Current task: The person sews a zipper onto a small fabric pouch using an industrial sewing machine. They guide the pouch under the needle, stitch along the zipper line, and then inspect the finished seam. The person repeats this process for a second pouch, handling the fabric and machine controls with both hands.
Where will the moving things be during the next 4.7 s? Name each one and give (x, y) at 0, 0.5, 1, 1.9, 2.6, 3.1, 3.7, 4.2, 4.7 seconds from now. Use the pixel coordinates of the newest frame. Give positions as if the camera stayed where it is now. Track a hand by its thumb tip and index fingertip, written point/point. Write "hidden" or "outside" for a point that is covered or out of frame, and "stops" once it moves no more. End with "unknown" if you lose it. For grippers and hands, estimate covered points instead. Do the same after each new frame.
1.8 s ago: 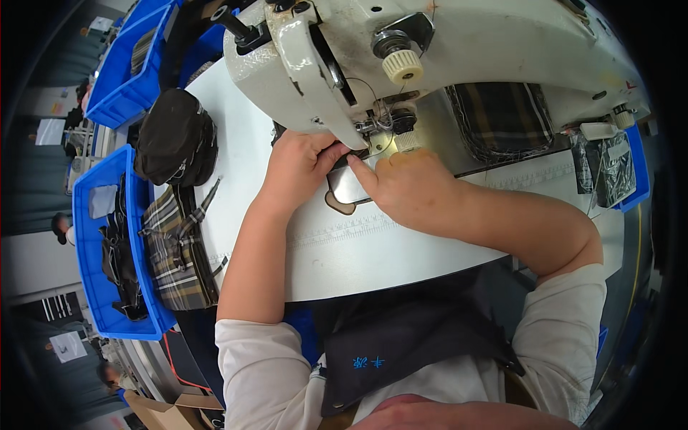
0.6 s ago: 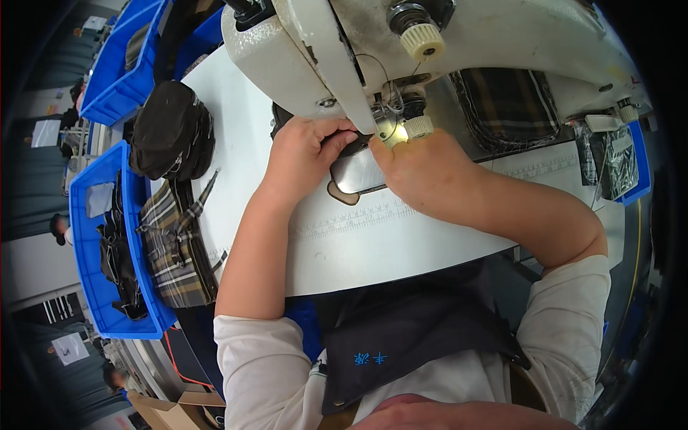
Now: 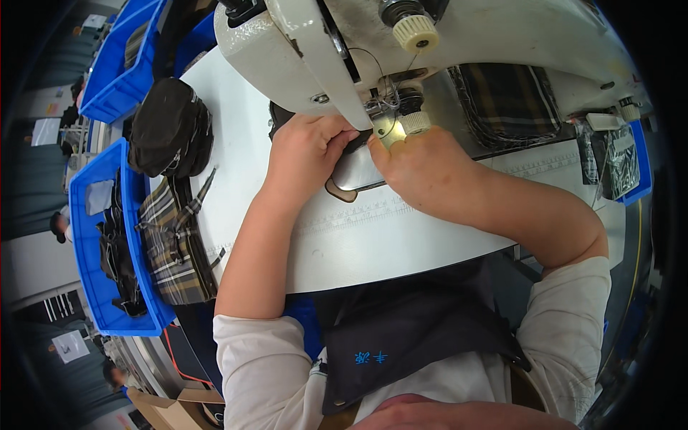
dark fabric zipper pouch: (355, 141) (282, 115) (282, 114) (279, 120) (287, 130) (289, 128) (286, 126) (289, 132) (291, 136)
left hand: (348, 134)/(352, 124) (349, 132)/(352, 122) (345, 131)/(350, 121) (350, 133)/(350, 118) (344, 168)/(355, 139) (348, 164)/(361, 139) (348, 149)/(361, 128) (354, 148)/(360, 129) (352, 192)/(365, 132)
right hand: (400, 169)/(378, 140) (394, 156)/(386, 140) (395, 166)/(370, 140) (395, 159)/(377, 138) (394, 168)/(384, 158) (392, 172)/(383, 157) (397, 179)/(388, 161) (403, 171)/(392, 156) (408, 170)/(389, 154)

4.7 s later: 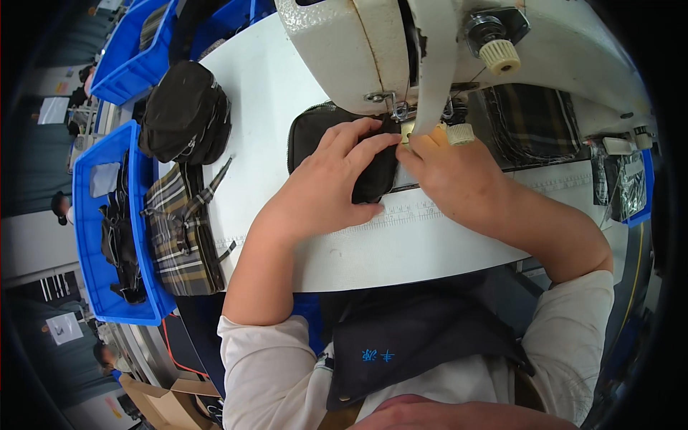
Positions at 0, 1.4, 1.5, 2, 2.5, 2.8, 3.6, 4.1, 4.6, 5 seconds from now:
dark fabric zipper pouch: (316, 131) (322, 131) (320, 128) (315, 127) (312, 126) (312, 127) (313, 119) (315, 114) stops
left hand: (374, 194)/(394, 134) (370, 181)/(400, 142) (369, 175)/(398, 136) (377, 163)/(387, 137) (388, 151)/(387, 136) (384, 163)/(393, 138) (382, 154)/(378, 126) (384, 141)/(376, 122) (382, 141)/(378, 120) (382, 138)/(390, 123)
right hand: (430, 176)/(412, 158) (414, 205)/(405, 177) (414, 200)/(405, 173) (414, 199)/(405, 171) (413, 201)/(402, 175) (414, 202)/(405, 177) (413, 178)/(406, 161) (410, 141)/(409, 137) (409, 136)/(401, 128) (412, 139)/(399, 128)

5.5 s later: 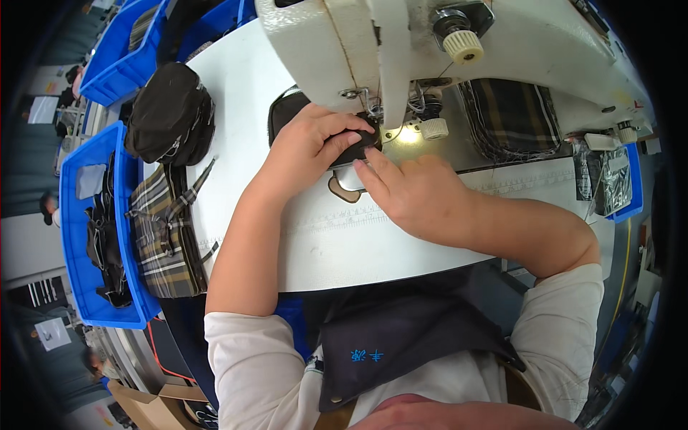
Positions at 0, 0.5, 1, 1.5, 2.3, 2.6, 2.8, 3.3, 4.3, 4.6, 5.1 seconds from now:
right hand: (389, 189)/(368, 164) (393, 197)/(374, 171) (389, 189)/(370, 166) (387, 193)/(365, 170) (386, 185)/(370, 165) (390, 186)/(370, 164) (391, 179)/(378, 163) (395, 187)/(390, 173) (387, 182)/(387, 170) (387, 185)/(380, 169) (383, 185)/(380, 173)

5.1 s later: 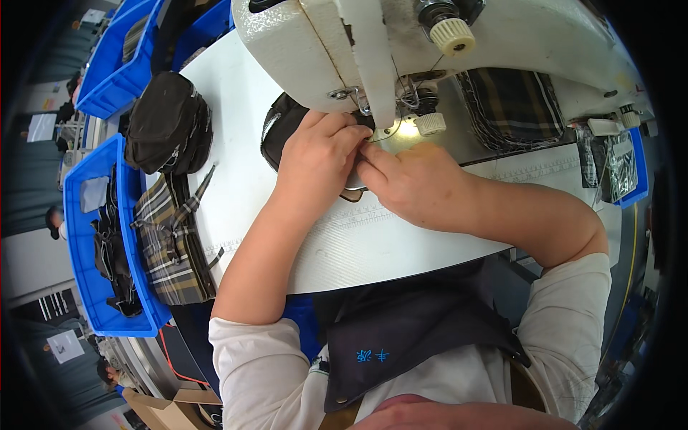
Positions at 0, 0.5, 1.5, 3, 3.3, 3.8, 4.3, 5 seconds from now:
dark fabric zipper pouch: (290, 120) (289, 121) (295, 126) (302, 125) (303, 126) (306, 127) (319, 135) (319, 137)
left hand: (354, 143)/(366, 131) (354, 148)/(368, 134) (355, 152)/(364, 127) (350, 171)/(363, 138) (357, 172)/(368, 137) (359, 184)/(372, 135) (364, 184)/(374, 157) (373, 180)/(380, 158)
right hand: (385, 182)/(381, 170) (402, 166)/(395, 153) (402, 165)/(391, 147) (383, 210)/(379, 195) (390, 212)/(385, 197) (393, 208)/(386, 190) (398, 214)/(391, 192) (400, 216)/(390, 189)

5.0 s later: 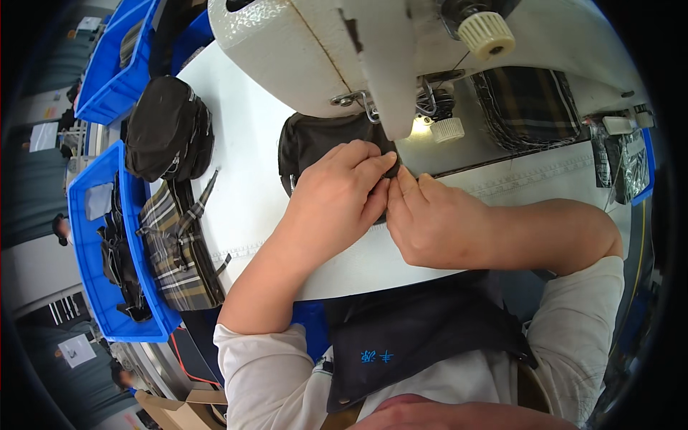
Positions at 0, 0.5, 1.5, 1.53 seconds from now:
dark fabric zipper pouch: (325, 139) (308, 126) (296, 116) (295, 116)
left hand: (383, 183)/(389, 159) (378, 155)/(381, 129) (370, 162)/(362, 124) (367, 159)/(359, 123)
right hand: (412, 219)/(401, 191) (409, 190)/(398, 170) (396, 140)/(380, 129) (397, 142)/(382, 131)

